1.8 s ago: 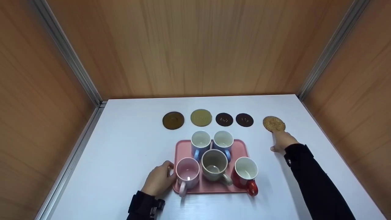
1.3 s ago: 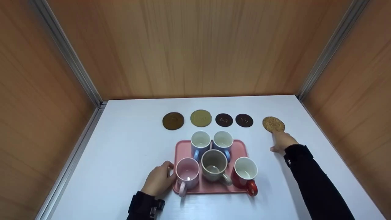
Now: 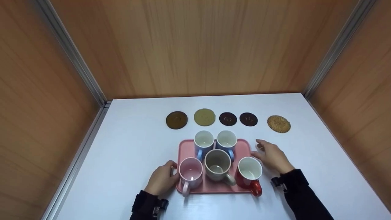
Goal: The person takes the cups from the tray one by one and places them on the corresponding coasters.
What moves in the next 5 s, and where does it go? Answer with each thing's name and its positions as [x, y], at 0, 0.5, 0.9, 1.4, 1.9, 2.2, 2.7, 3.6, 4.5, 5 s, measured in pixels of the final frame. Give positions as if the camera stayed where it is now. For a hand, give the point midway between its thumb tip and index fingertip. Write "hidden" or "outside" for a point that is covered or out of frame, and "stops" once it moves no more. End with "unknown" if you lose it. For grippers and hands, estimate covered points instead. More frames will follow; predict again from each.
pink mug: [191, 173] [191, 173] [191, 173] [191, 173] [191, 173] [191, 173] [191, 173] [190, 173] [173, 156] [175, 129]
left hand: [176, 170] [177, 171] [177, 170] [176, 170] [180, 183] [182, 189] [188, 190] [185, 187] [164, 167] [167, 140]
right hand: [252, 146] [250, 155] [250, 157] [249, 158] [248, 159] [249, 159] [249, 160] [250, 159] stops

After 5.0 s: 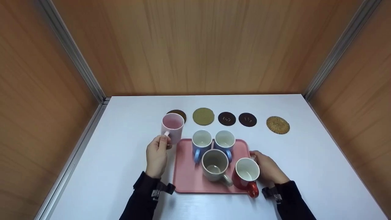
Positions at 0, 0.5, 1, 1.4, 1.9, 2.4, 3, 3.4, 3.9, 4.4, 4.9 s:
pink mug: [173, 128] [175, 116] [171, 110] stops
left hand: [165, 138] [171, 121] [169, 116] [171, 116] [169, 119] [168, 139] [198, 160] stops

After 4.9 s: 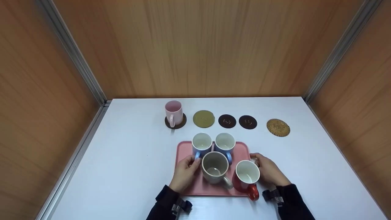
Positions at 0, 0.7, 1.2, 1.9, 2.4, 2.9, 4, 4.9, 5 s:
light blue mug: [202, 145] [201, 147] [201, 148] [201, 149] [201, 149] [203, 149] [198, 136] [201, 110] [202, 110]
left hand: [198, 160] [195, 162] [194, 162] [194, 162] [193, 162] [192, 161] [185, 145] [193, 114] [194, 114]

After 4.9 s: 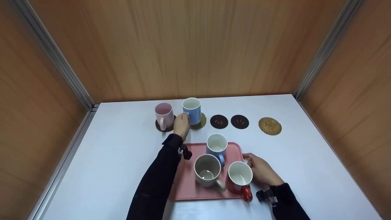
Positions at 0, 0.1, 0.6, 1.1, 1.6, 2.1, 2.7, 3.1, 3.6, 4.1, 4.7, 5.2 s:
left hand: [184, 116] [185, 116] [189, 117] [187, 121] [172, 144] [167, 163] [166, 169] stops
right hand: [242, 162] [242, 162] [241, 162] [241, 162] [241, 162] [240, 162] [235, 156] [229, 159] [222, 157] [224, 159] [222, 162] [221, 157]

